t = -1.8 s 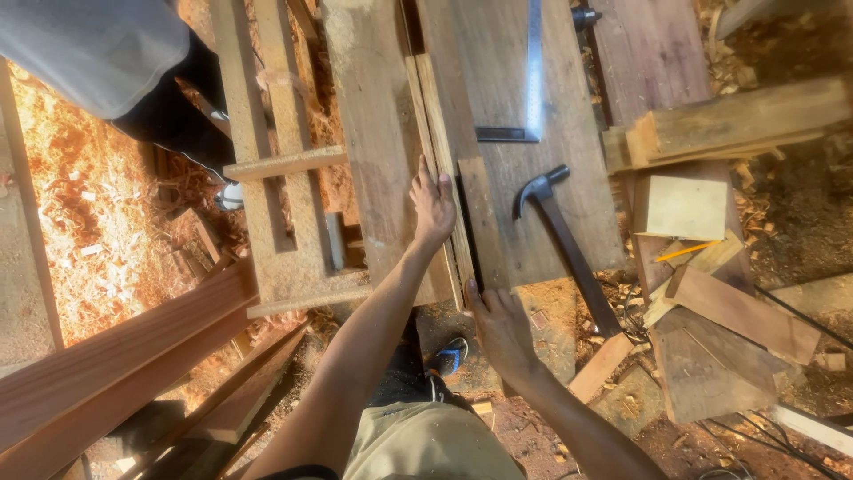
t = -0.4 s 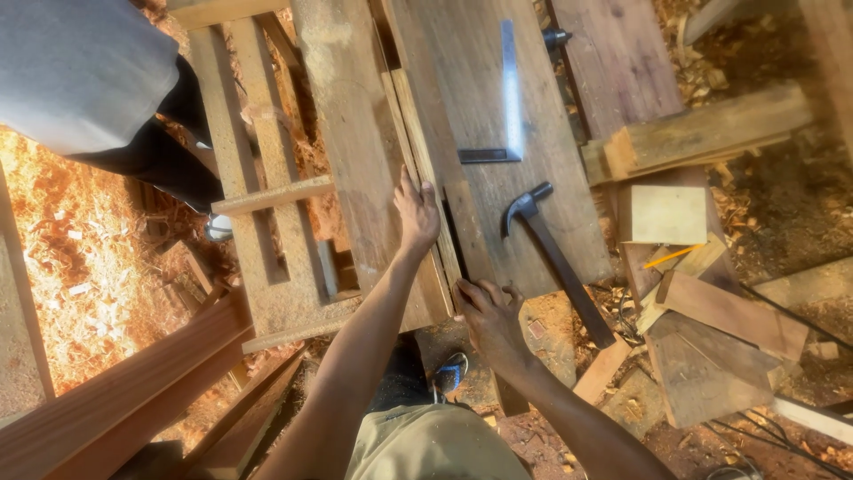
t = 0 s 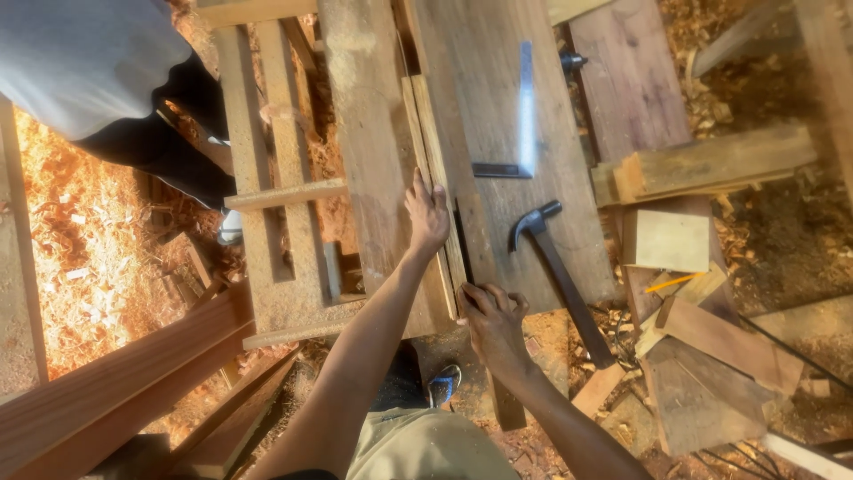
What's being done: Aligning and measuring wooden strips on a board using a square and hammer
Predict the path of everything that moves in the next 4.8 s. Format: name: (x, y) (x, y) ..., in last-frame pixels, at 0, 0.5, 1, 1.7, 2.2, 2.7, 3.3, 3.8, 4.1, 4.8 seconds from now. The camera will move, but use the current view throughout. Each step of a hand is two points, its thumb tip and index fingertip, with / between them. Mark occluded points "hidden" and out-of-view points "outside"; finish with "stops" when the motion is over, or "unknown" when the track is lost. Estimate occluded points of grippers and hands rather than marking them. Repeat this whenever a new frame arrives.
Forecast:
long yellowish wooden board: (444, 196) (440, 189) (437, 179) (436, 166) (433, 154) (431, 147) (429, 142) (427, 130) (425, 123) (424, 114)
thin rough wooden strip: (431, 197) (427, 190) (424, 181) (421, 168) (419, 156) (416, 148) (414, 146) (413, 134) (409, 127) (409, 118)
left hand: (437, 187)/(418, 170) (436, 180)/(416, 165) (435, 171)/(413, 155) (433, 158)/(412, 144) (432, 148)/(411, 133) (437, 159)/(412, 145) (440, 165)/(422, 160) (437, 150)/(418, 144) (437, 143)/(417, 138) (443, 170)/(435, 172)
right hand: (461, 316)/(460, 294) (460, 311)/(457, 289) (455, 304)/(458, 279) (450, 288)/(452, 265) (451, 277)/(452, 252) (449, 268)/(451, 241) (457, 262)/(449, 240) (454, 250)/(449, 227) (454, 242)/(448, 218) (448, 237)/(442, 213)

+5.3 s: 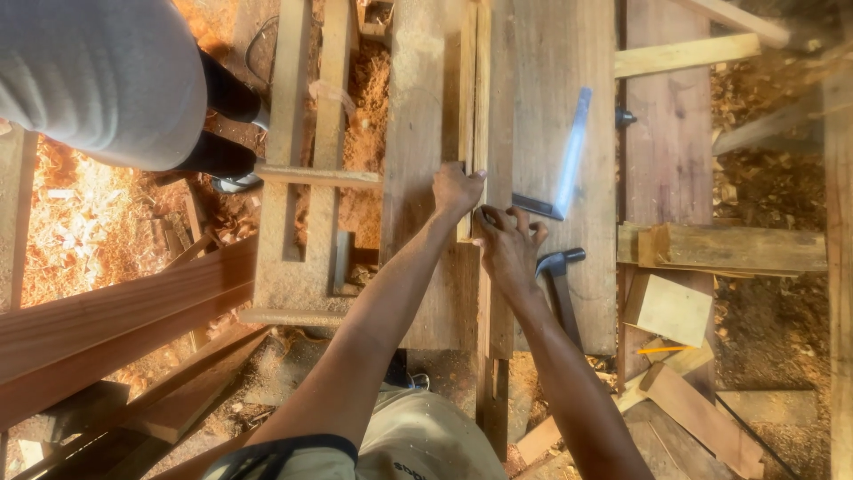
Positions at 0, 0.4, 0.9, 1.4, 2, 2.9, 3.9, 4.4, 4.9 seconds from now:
long yellowish wooden board: (482, 117) (483, 107) (483, 99) (482, 102) (482, 94) (482, 87) (484, 68) (485, 69) (485, 62)
thin rough wooden strip: (467, 117) (467, 107) (467, 99) (467, 102) (467, 94) (468, 87) (469, 67) (470, 69) (470, 62)
left hand: (486, 173)/(472, 171) (485, 163)/(470, 161) (486, 150)/(469, 148) (488, 148)/(469, 147) (487, 135)/(466, 133) (485, 142)/(472, 140) (481, 119)/(472, 120) (469, 133)/(473, 128) (471, 123)/(473, 117)
right hand: (477, 241)/(477, 217) (480, 231)/(478, 207) (483, 218)/(478, 193) (487, 216)/(477, 194) (486, 206)/(479, 181) (482, 191)/(475, 169) (486, 166)/(476, 149) (485, 160)/(479, 136) (487, 152)/(480, 130)

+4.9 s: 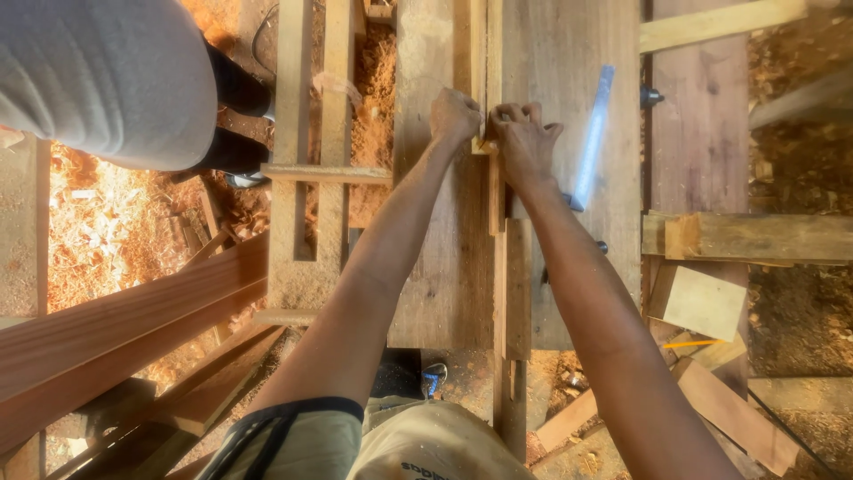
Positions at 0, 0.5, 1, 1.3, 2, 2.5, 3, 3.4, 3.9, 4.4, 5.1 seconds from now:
long yellowish wooden board: (494, 51) (494, 47) (494, 43) (494, 42) (497, 39) (496, 35) (497, 34) (498, 32) (497, 27) (495, 10) outside
thin rough wooden strip: (478, 51) (478, 47) (478, 43) (478, 43) (481, 40) (480, 36) (481, 34) (482, 33) (480, 29) (461, 15) (415, 79)
left hand: (481, 117)/(483, 110) (470, 106)/(473, 114) (468, 95)/(472, 105) (466, 91)/(473, 101) (468, 81)/(477, 95) (471, 78)/(478, 92) (470, 78)/(479, 88) (469, 75)/(479, 87) (472, 67)/(477, 81) (458, 75)/(464, 84) (375, 180)/(381, 181)
right hand: (498, 148)/(490, 125) (503, 138)/(490, 118) (500, 132)/(490, 120) (493, 129)/(491, 116) (491, 125)/(492, 100) (495, 116)/(494, 105) (498, 112)/(494, 96) (495, 108)/(493, 99) (485, 108)/(493, 96) (494, 88)/(492, 77) (483, 54)/(500, 21)

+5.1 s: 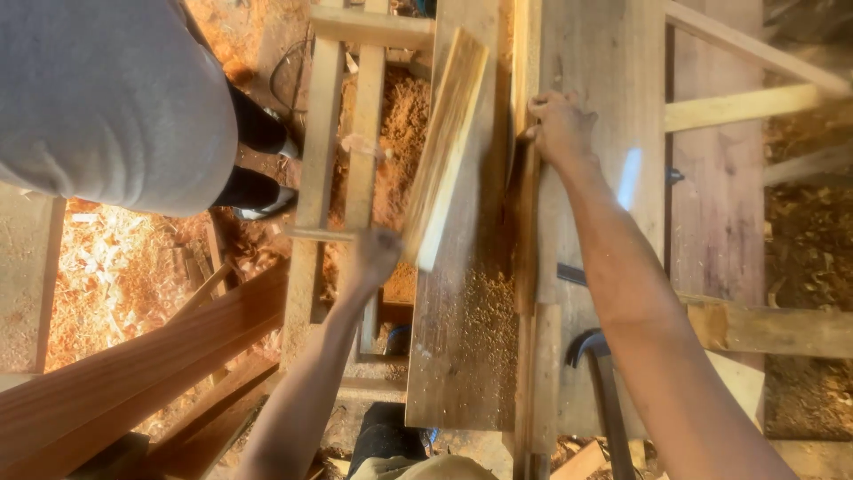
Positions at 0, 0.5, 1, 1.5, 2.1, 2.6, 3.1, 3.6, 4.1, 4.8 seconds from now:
long yellowish wooden board: (526, 51) (525, 2) outside outside (621, 28) (629, 303) (626, 436) (669, 473) outside (637, 185)
thin rough wooden strip: (445, 151) (425, 210) (424, 220) (419, 222) (418, 226) hidden hidden hidden hidden hidden
left hand: (397, 247)/(403, 246) (378, 318)/(382, 308) (372, 332)/(383, 332) (375, 307)/(381, 315) (388, 295)/(382, 331) unknown
right hand: (514, 132)/(532, 102) (536, 72)/(532, 62) (544, 14)/(553, 29) (538, 21)/(559, 16) (536, 118)/(561, 119) (614, 348)/(605, 342) outside outside outside (592, 244)/(645, 220)

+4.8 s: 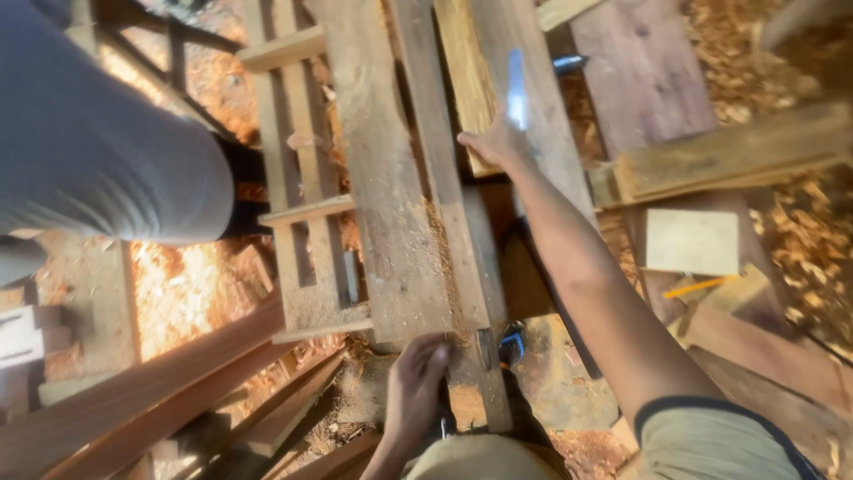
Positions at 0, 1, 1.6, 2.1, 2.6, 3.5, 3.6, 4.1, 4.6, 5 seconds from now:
long yellowish wooden board: (469, 73) (409, 87) stops
short thick yellowish wooden block: (736, 147) (760, 143) (763, 180) (529, 328) (446, 356) (428, 215) (429, 219) (428, 205) (427, 194) (426, 190)
left hand: (445, 351)/(444, 336) (700, 195)/(681, 127) (722, 278)/(669, 244) (429, 350)/(420, 303) (386, 302)/(392, 280) (446, 238)/(417, 209) (439, 232)/(415, 208) (428, 212)/(413, 190) (426, 198)/(410, 178) (425, 194)/(410, 175)
right hand: (458, 138)/(509, 103) (680, 309)/(686, 302) (756, 269)/(735, 250) (634, 380)/(597, 321) (516, 442)/(522, 396) (438, 323)/(440, 280) (448, 321)/(441, 279) (450, 293)/(443, 261) (446, 283)/(441, 248) (443, 279)/(438, 244)

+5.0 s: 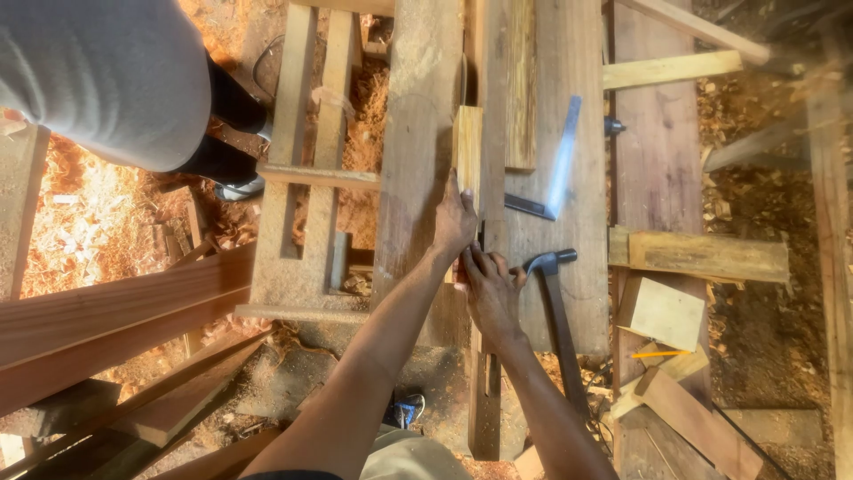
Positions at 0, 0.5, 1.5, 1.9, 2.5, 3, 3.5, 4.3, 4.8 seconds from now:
short thick yellowish wooden block: (467, 191) (467, 186) (467, 170) (467, 163) (467, 154) (468, 146) (470, 144) (467, 137) (467, 127)
left hand: (468, 195)/(455, 171) (469, 188)/(455, 166) (470, 171)/(455, 150) (470, 165)/(456, 145) (472, 155)/(455, 136) (473, 148)/(450, 126) (473, 140)/(451, 121) (473, 160)/(464, 161) (471, 153)/(464, 154)
right hand: (459, 285)/(465, 248) (463, 279)/(467, 244) (455, 263)/(465, 227) (455, 258)/(465, 221) (459, 247)/(466, 211) (460, 240)/(467, 203) (458, 231)/(467, 194) (478, 223)/(465, 191) (472, 215)/(467, 190)

